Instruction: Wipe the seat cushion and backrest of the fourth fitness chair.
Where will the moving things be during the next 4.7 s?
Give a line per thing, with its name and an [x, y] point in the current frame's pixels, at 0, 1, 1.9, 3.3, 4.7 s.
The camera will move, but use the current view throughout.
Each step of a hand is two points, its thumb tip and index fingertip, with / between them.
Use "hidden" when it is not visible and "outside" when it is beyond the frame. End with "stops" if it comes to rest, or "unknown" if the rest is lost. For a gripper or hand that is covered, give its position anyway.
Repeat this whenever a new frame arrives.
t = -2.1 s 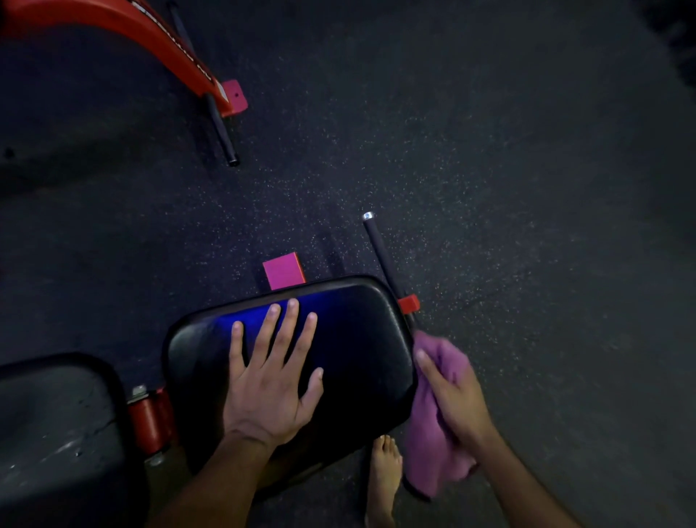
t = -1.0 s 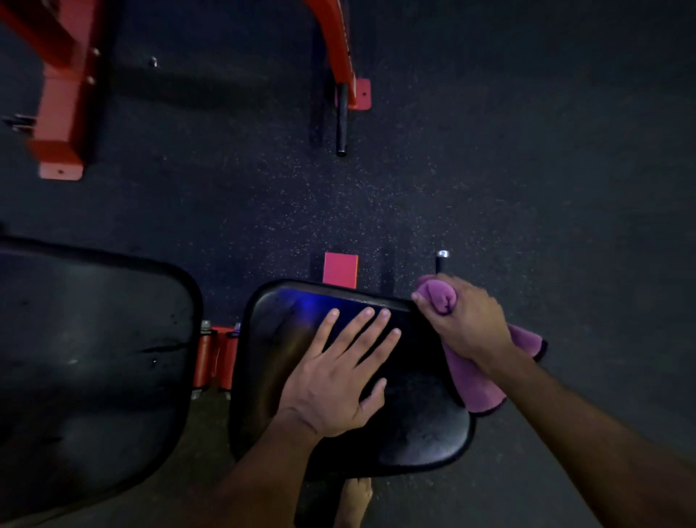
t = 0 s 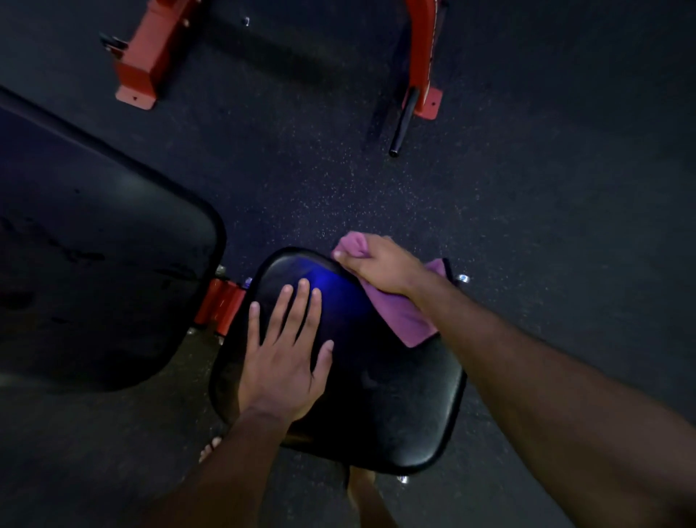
pink cleaning cloth: [397, 303] [459, 341] [414, 322] [267, 348] [183, 440]
left hand: [323, 343]/[310, 293] [325, 346]/[312, 292] [147, 315]/[159, 248] [139, 301]/[155, 242] [150, 343]/[192, 293]
right hand: [334, 255]/[346, 268] [408, 293]/[405, 301] [345, 261]/[370, 275] [211, 429]/[195, 405] [252, 458]/[250, 437]

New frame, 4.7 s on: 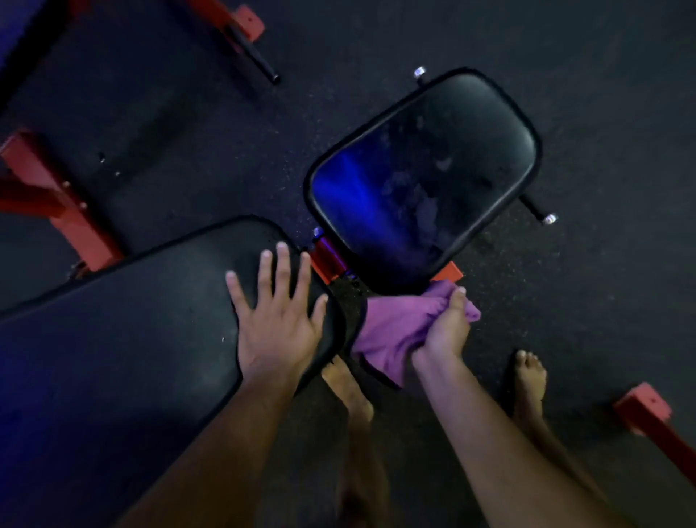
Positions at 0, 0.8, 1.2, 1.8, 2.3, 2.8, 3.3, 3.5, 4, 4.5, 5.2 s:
pink cleaning cloth: [405, 327] [385, 284] [431, 257] [488, 211] [518, 192] [491, 352] hidden hidden hidden hidden hidden
left hand: [320, 295]/[300, 254] [407, 212]/[425, 166] [407, 214]/[427, 167] [404, 216]/[427, 167] [401, 218]/[426, 170] [410, 203]/[420, 147] outside unknown
right hand: [448, 284]/[432, 282] [440, 261]/[440, 267] [460, 237]/[475, 238] [519, 184]/[524, 185] [549, 136]/[545, 142] [495, 279]/[506, 269] unknown

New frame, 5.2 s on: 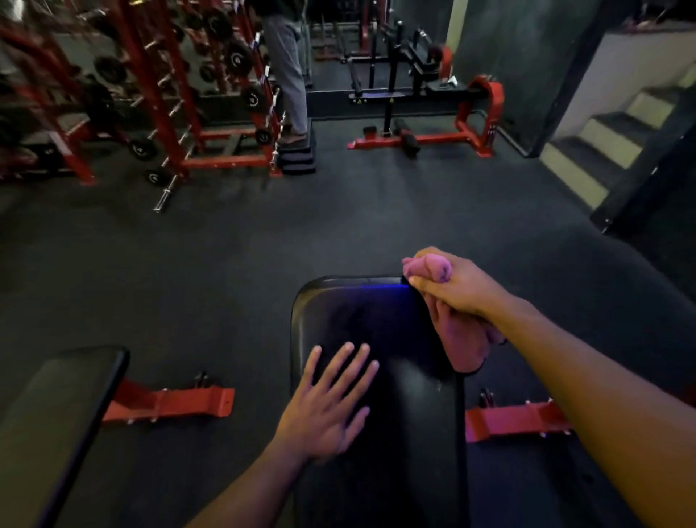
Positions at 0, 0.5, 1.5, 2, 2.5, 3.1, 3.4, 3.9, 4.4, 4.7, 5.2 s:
pink cleaning cloth: [454, 318] [366, 278] [372, 284] [427, 315] [490, 399] [454, 359] [460, 432] [466, 358] [464, 390] [469, 424] [468, 511]
left hand: [365, 406]/[370, 359] [363, 410]/[367, 362] [361, 411]/[369, 362] [362, 408]/[367, 364] [395, 396]/[386, 350] [394, 393]/[386, 347] [396, 395]/[387, 347] [394, 393]/[387, 347] [393, 393]/[386, 348] [390, 392]/[384, 349] [362, 447]/[353, 404]
right hand: [412, 282]/[412, 275] [279, 296]/[291, 281] [297, 293]/[302, 278] [369, 292]/[381, 287] [494, 345]/[510, 341] [439, 320]/[441, 306] [451, 383]/[460, 367] [453, 316]/[449, 309] [455, 336]/[449, 339] [454, 376]/[450, 377] [420, 491]/[420, 443]

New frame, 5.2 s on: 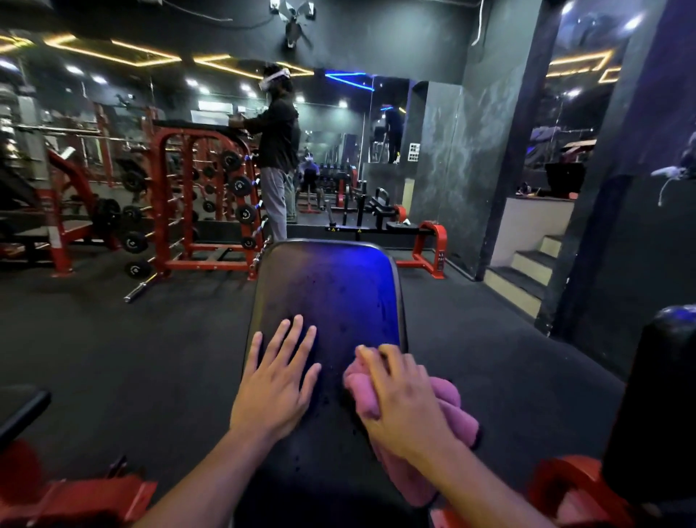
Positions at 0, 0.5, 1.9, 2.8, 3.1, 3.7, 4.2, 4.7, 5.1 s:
pink cleaning cloth: [413, 419] [377, 281] [410, 379] [316, 270] [340, 276] [317, 273] [354, 307] [309, 344] [288, 335]
left hand: [311, 365]/[307, 329] [308, 365]/[307, 329] [306, 372]/[306, 335] [302, 411]/[306, 372] [301, 416]/[310, 382] [299, 422]/[316, 380] [320, 509]/[329, 448] [317, 516]/[329, 454] [303, 493]/[307, 435]
right hand: [366, 403]/[366, 355] [355, 252]/[368, 236] [349, 401]/[337, 351] [258, 280]/[259, 263] [303, 286]/[281, 268] [276, 282]/[261, 270] [320, 306]/[299, 280] [270, 395]/[241, 377] [246, 386]/[228, 367]

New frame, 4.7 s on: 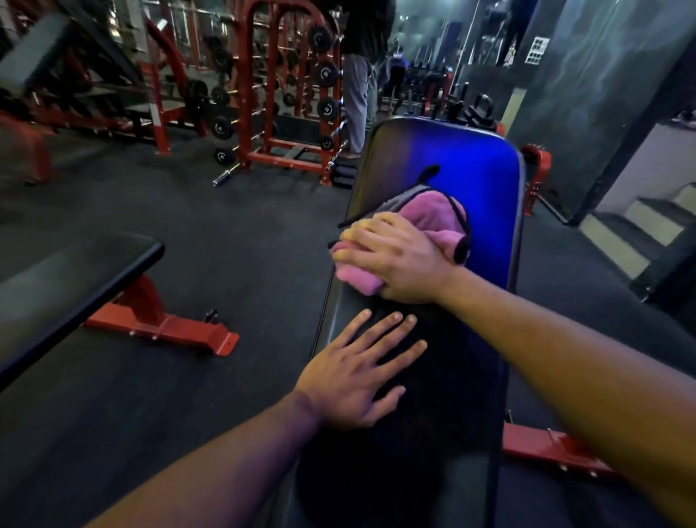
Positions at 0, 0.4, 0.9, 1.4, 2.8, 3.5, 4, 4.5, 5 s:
pink cleaning cloth: [413, 231] [392, 218] [424, 95] [373, 150] [437, 170] [504, 374] [493, 314] [485, 391] [519, 438]
left hand: [397, 385]/[418, 338] [388, 363]/[399, 316] [388, 313]/[399, 269] [383, 319]/[399, 275] [383, 321]/[401, 277] [380, 324]/[390, 284] [378, 325]/[388, 284] [380, 324]/[390, 284] [425, 321]/[434, 277]
right hand: [365, 273]/[340, 251] [344, 260]/[327, 239] [366, 136]/[346, 125] [332, 218]/[342, 195] [361, 182]/[367, 163] [430, 369]/[432, 327] [436, 286]/[437, 259] [428, 357]/[425, 323] [536, 381]/[542, 363]

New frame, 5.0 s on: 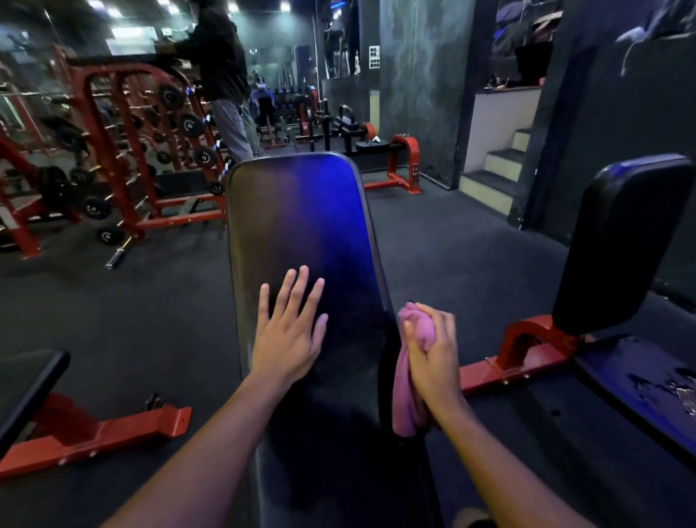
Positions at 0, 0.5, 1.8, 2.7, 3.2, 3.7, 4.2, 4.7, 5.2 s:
pink cleaning cloth: [411, 370] [371, 260] [411, 393] [399, 396] [301, 298] [302, 279] [312, 305] [265, 251] [249, 330]
left hand: [319, 315]/[314, 279] [321, 312]/[317, 278] [320, 311]/[315, 279] [331, 498]/[339, 447] [323, 496]/[340, 444] [325, 496]/[341, 445] [320, 499]/[341, 447] [322, 457]/[335, 407] [319, 457]/[334, 408]
right hand: [408, 324]/[408, 309] [361, 211]/[371, 215] [400, 342]/[403, 346] [364, 347]/[359, 320] [241, 327]/[233, 305] [255, 311]/[230, 295] [269, 331]/[242, 308] [232, 261]/[195, 240] [231, 400]/[232, 387]

